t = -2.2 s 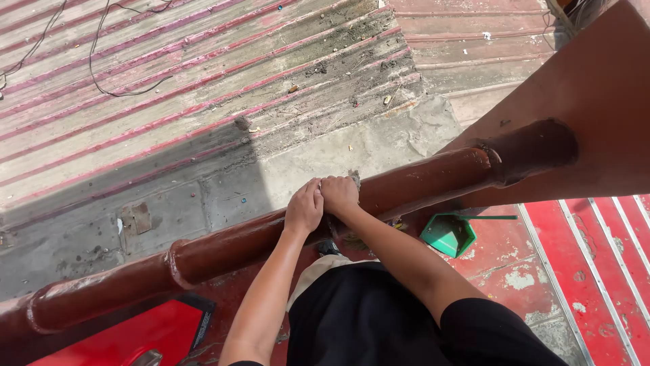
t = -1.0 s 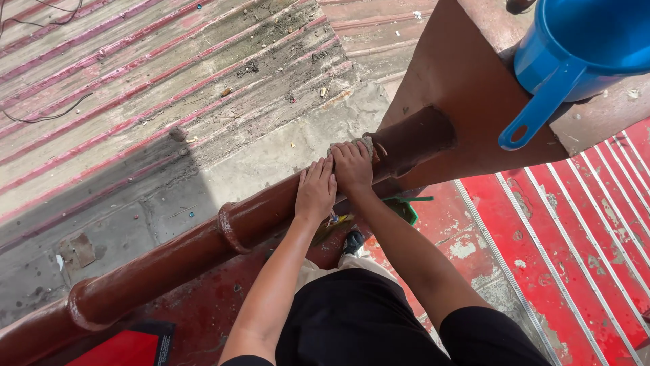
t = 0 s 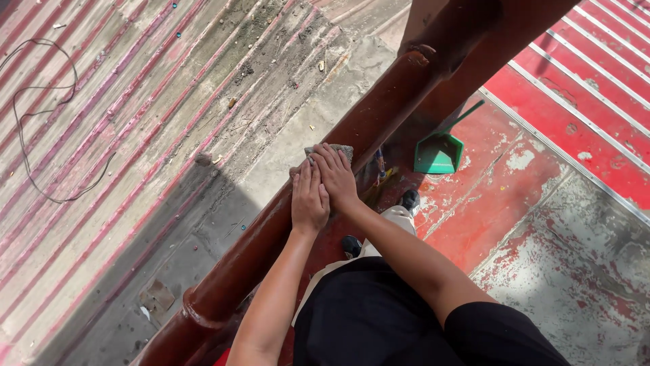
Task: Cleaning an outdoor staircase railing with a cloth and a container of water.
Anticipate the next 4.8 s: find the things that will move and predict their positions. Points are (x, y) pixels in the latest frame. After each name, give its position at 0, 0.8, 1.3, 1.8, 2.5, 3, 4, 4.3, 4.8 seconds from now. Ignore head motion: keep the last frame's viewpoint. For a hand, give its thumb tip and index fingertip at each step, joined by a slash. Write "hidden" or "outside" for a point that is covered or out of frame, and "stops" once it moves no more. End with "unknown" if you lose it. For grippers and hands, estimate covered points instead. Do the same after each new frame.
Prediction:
gray cleaning cloth: (325, 160) (390, 78) (400, 61) (355, 127) (358, 161) (416, 99) (374, 151) (353, 170) (385, 121)
left hand: (322, 185)/(318, 161) (390, 108)/(392, 81) (398, 90)/(399, 67) (345, 156)/(353, 138) (341, 181)/(353, 167) (401, 117)/(412, 104) (358, 164)/(372, 150) (333, 182)/(349, 170) (378, 132)/(384, 111)
right hand: (314, 170)/(309, 154) (386, 89)/(385, 70) (393, 76)/(396, 52) (350, 139)/(358, 124) (342, 167)/(355, 160) (407, 104)/(417, 98) (359, 146)/(383, 143) (326, 175)/(358, 168) (377, 127)/(389, 111)

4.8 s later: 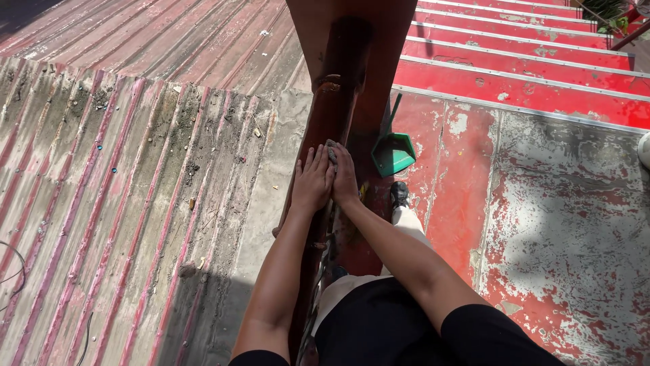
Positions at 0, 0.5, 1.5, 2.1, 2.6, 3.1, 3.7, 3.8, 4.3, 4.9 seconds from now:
gray cleaning cloth: (333, 157) (334, 72) (310, 91) (333, 56) (327, 41) (323, 44) (338, 32) (341, 30) (354, 19) (360, 62)
left hand: (332, 168)/(327, 149) (346, 88)/(327, 73) (298, 86)/(287, 102) (362, 67)/(317, 63) (344, 55)/(315, 62) (355, 40)/(336, 63) (331, 39)/(315, 53) (336, 35)/(318, 50) (388, 37)/(360, 27) (382, 86)/(364, 69)
right hand: (329, 164)/(332, 147) (344, 86)/(331, 69) (298, 113)/(304, 115) (330, 82)/(316, 73) (321, 65)/(310, 56) (323, 48)/(329, 50) (317, 57)/(321, 54) (324, 55)/(324, 51) (336, 54)/(335, 53) (392, 61)/(388, 69)

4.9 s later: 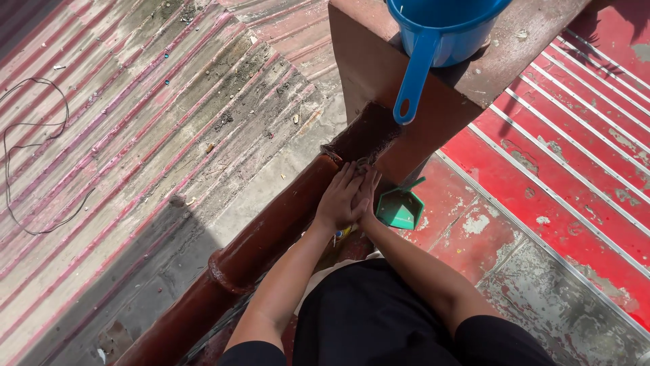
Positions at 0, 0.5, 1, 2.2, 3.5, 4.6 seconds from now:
gray cleaning cloth: (364, 166) (378, 161) (411, 134) (462, 156) (534, 40) outside
left hand: (368, 201)/(363, 175) (380, 189)/(380, 165) (411, 147)/(402, 131) (440, 197)/(434, 165) (548, 90)/(549, 83) outside
right hand: (389, 185)/(387, 185) (427, 197)/(416, 199) (395, 141)/(381, 148) (449, 162)/(464, 146) (520, 58)/(508, 46) outside

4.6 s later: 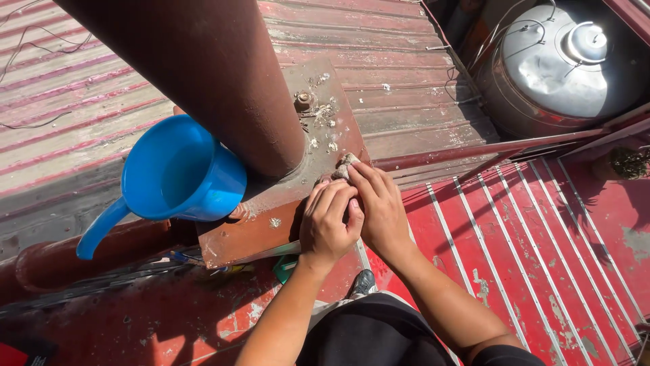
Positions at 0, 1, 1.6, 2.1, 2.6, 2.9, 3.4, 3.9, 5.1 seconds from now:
gray cleaning cloth: (345, 168) (358, 164) (290, 211) (173, 250) (160, 215) (206, 195) (154, 201) (168, 97) (273, 150)
blue plastic water dipper: (181, 173) (181, 173) (181, 173) (188, 167) (173, 177) (170, 193) (197, 201) (191, 177) (175, 195)
left hand: (357, 199)/(360, 189) (358, 163)/(359, 171) (213, 255)/(215, 237) (118, 227)/(131, 225) (131, 263)/(139, 267) (125, 273)/(144, 269) (141, 271)/(157, 273) (141, 248)/(158, 246) (141, 272)/(166, 259)
right hand: (351, 194)/(347, 167) (358, 192)/(347, 167) (305, 202)/(294, 189) (189, 227)/(177, 214) (148, 187)/(160, 187) (198, 200)/(211, 196) (138, 178)/(133, 149) (166, 70)/(130, 64) (292, 172)/(276, 163)

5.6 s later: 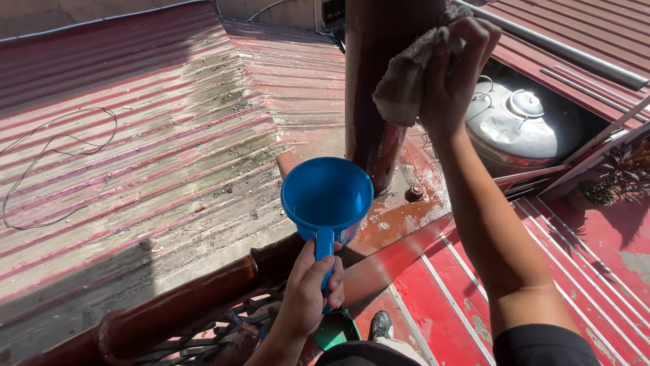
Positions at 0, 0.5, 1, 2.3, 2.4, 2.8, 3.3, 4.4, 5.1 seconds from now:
gray cleaning cloth: (411, 73) (410, 134) (413, 133) (375, 113) (375, 127) (378, 18) (352, 75) (386, 103) (373, 164)
blue plastic water dipper: (327, 198) (355, 213) (372, 204) (348, 180) (343, 188) (328, 170) (327, 171) (366, 191) (361, 245)
left hand: (330, 260)/(342, 247) (352, 281)/(366, 266) (398, 270)/(402, 249) (371, 251)/(379, 225) (354, 251)/(367, 230) (316, 207)/(335, 196) (307, 181)/(324, 178) (343, 219)/(362, 214) (336, 320)/(359, 302)
right hand: (437, 43)/(446, 29) (409, 137)/(413, 122) (417, 124)/(415, 98) (371, 126)/(365, 109) (372, 140)/(368, 122) (364, 30)/(358, 2) (357, 89)/(334, 70) (383, 108)/(390, 89) (382, 168)/(376, 143)

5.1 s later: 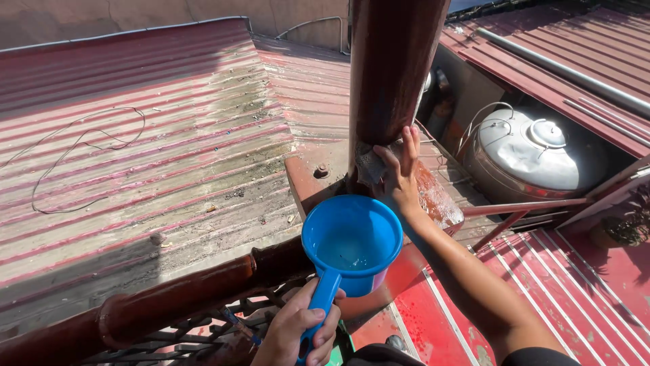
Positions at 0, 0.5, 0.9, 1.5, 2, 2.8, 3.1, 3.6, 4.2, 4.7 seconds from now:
gray cleaning cloth: (374, 168) (344, 239) (364, 246) (320, 240) (298, 174) (290, 175) (280, 183) (261, 195) (318, 166) (268, 203)
blue plastic water dipper: (351, 241) (329, 296) (309, 303) (267, 256) (260, 217) (259, 227) (267, 226) (260, 225) (253, 220) (261, 226)
left hand: (319, 309)/(344, 297) outside/(314, 365) outside (262, 321)/(277, 300) (264, 271)/(272, 258) (263, 280)/(271, 268) (273, 281)/(282, 269) (270, 269)/(276, 259) (260, 272)/(267, 258) (270, 275)/(280, 264)
right hand: (384, 173)/(377, 147) (342, 251)/(342, 230) (377, 257)/(378, 228) (326, 253)/(331, 231) (300, 175)/(297, 170) (291, 186)/(291, 173) (256, 237)/(268, 235) (261, 205)/(253, 196) (309, 139)/(324, 142) (263, 210)/(269, 197)

